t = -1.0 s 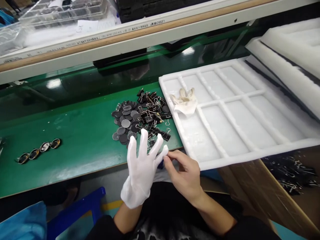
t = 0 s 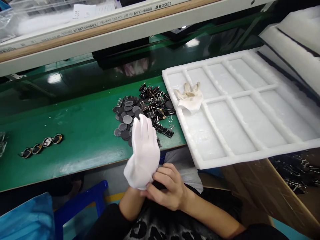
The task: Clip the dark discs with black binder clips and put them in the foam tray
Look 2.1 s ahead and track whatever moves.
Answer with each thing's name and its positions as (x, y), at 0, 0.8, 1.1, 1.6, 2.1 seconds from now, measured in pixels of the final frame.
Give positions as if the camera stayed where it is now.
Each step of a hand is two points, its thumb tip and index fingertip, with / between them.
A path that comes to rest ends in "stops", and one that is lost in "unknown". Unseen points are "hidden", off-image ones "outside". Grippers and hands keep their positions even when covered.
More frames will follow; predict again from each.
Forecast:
stained white fingerless glove: (190, 97) (190, 97) (190, 97) (186, 95) (194, 123)
left hand: (136, 151)/(139, 119) (166, 144)/(151, 120) unknown
right hand: (149, 187)/(151, 183) (157, 213)/(152, 212) (135, 223)/(145, 218) (186, 109)/(190, 103) (199, 122)/(199, 126)

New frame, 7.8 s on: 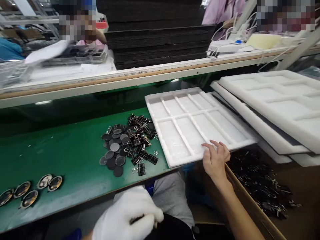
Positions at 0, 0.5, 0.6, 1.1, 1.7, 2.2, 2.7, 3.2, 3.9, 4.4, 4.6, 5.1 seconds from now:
white foam tray: (193, 121) (186, 113) (185, 112) (173, 108) stops
round watch case with orange interior: (55, 183) (55, 183) (55, 183) (55, 183) (64, 179) (82, 159) (82, 159) (93, 149) (121, 120) (135, 103) (135, 104) (132, 106)
round watch case with orange interior: (22, 189) (22, 189) (22, 189) (22, 189) hidden hidden (62, 170) hidden hidden (83, 151) stops
round watch case with orange interior: (5, 197) (5, 197) (5, 197) (5, 197) (5, 197) (5, 197) (51, 181) (61, 169) (71, 156) stops
round watch case with orange interior: (30, 199) (30, 199) (30, 199) (30, 199) hidden hidden hidden (84, 152) (80, 158) (76, 162) stops
dark disc: hidden hidden hidden hidden hidden hidden hidden (107, 141) (124, 119) (135, 103) (134, 104) (131, 106)
right hand: (207, 150)/(202, 145) (198, 137)/(195, 133) (198, 137)/(195, 133) (147, 124)/(147, 121) (150, 124)/(148, 121) (151, 123)/(148, 121) (141, 127)/(138, 123) (113, 155)/(110, 152) (118, 118)/(121, 116) (130, 99)/(134, 104) (129, 100)/(134, 105) (128, 103)/(132, 106)

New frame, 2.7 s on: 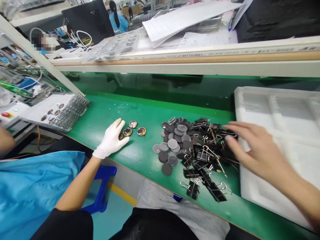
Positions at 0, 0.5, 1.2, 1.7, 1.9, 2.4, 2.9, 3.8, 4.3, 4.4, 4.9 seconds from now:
round watch case with orange interior: (142, 131) (152, 127) (207, 117) (260, 103) (258, 105) (247, 105) (262, 102) (253, 111) (265, 120) (251, 127) (256, 144)
round watch case with orange interior: (127, 132) hidden hidden (144, 125) stops
round watch case with orange interior: (121, 136) (127, 131) (135, 124) stops
round watch case with orange interior: hidden (146, 128) (141, 130) (138, 131) stops
dark disc: hidden (169, 129) (212, 118) (262, 103) (260, 105) (248, 105) (265, 102) (256, 110) (268, 118) (252, 125) (258, 144)
black binder clip: hidden hidden hidden hidden hidden hidden (202, 142) (227, 96) (232, 106) stops
left hand: (128, 137)/(125, 122) (153, 133)/(153, 120) (212, 125)/(212, 111) (210, 150)/(199, 143) (211, 143)/(198, 142) (215, 150)/(197, 145) (219, 133)/(202, 134) (226, 112)/(228, 103) (228, 104)/(213, 123) (236, 120)/(211, 136) (233, 148)/(205, 145)
right hand: (227, 139)/(222, 129) (170, 146)/(167, 141) (209, 115)/(210, 112) (264, 93)/(253, 102) (263, 95)/(250, 104) (251, 99)/(242, 104) (265, 98)/(256, 101) (256, 105)/(241, 109) (271, 115)/(252, 116) (254, 123)/(240, 122) (262, 146)/(238, 141)

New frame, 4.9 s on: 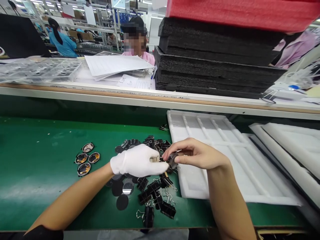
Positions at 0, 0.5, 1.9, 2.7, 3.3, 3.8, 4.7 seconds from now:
round watch case with orange interior: (173, 159) (172, 147) (182, 121) (162, 143) (171, 147) (161, 152) hidden
dark disc: (173, 159) (172, 147) (183, 121) (162, 143) (171, 147) (161, 152) hidden
black binder clip: (164, 160) (164, 143) (181, 129) hidden hidden (174, 159) hidden
black binder clip: hidden hidden (156, 156) (156, 139) (166, 147) (159, 147) (175, 116)
left hand: (165, 164)/(149, 167) (160, 148)/(148, 154) (153, 158)/(145, 157) (154, 141)/(136, 146) (160, 150)/(148, 158) (156, 138)/(147, 156) (148, 131)/(144, 146)
right hand: (174, 162)/(165, 159) (171, 147)/(166, 144) (187, 118)/(182, 122) (163, 143)/(155, 139) (173, 152)/(170, 150) (190, 150)/(172, 136) (178, 113)/(177, 112)

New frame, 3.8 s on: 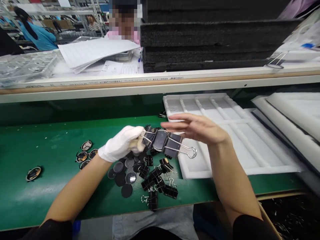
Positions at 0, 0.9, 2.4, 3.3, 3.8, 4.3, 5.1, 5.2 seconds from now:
round watch case with orange interior: (160, 140) hidden (173, 98) stops
round watch case with pale interior: (86, 145) (86, 145) (95, 147) (109, 135) (142, 123) (143, 126) (152, 124) (164, 113)
dark disc: (160, 140) hidden (173, 98) stops
dark disc: hidden hidden hidden (137, 140) (149, 132) (147, 123) (152, 123) (164, 112)
black binder clip: (173, 145) hidden (176, 98) stops
black binder clip: (150, 137) (171, 101) (169, 99) stops
left hand: (147, 128)/(141, 147) (139, 121)/(139, 137) (95, 158)/(96, 145) (114, 134)/(115, 132) (147, 129)/(148, 114) (142, 119)/(147, 117) (146, 122)/(147, 113) (144, 115)/(145, 116)
right hand: (182, 136)/(163, 123) (174, 98)/(173, 97) (135, 145)/(128, 143) (141, 141)/(133, 138) (151, 130)/(146, 122) (153, 130)/(147, 125) (153, 123)/(150, 122) (164, 112)/(161, 113)

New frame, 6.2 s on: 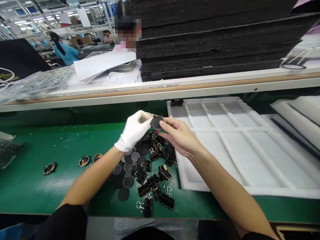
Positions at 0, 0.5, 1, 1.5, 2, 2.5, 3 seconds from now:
round watch case with pale interior: (158, 123) (148, 136) (155, 126) (154, 126) (160, 123) (159, 122) (150, 136)
dark disc: (158, 123) (148, 136) (155, 126) (154, 126) (160, 123) (159, 122) (150, 136)
black binder clip: (157, 124) (145, 135) (146, 132) (147, 128) (157, 126) (159, 131) (152, 144)
left hand: (153, 118)/(149, 121) (143, 138)/(141, 130) (144, 138)/(132, 144) (144, 133)/(141, 143) (148, 135)/(146, 147) (146, 141)/(138, 149) (141, 128)/(140, 139)
right hand: (158, 120)/(156, 122) (147, 136)/(144, 133) (153, 127)/(152, 126) (152, 125)/(151, 126) (159, 120)/(158, 125) (157, 123)/(157, 124) (149, 132)/(145, 134)

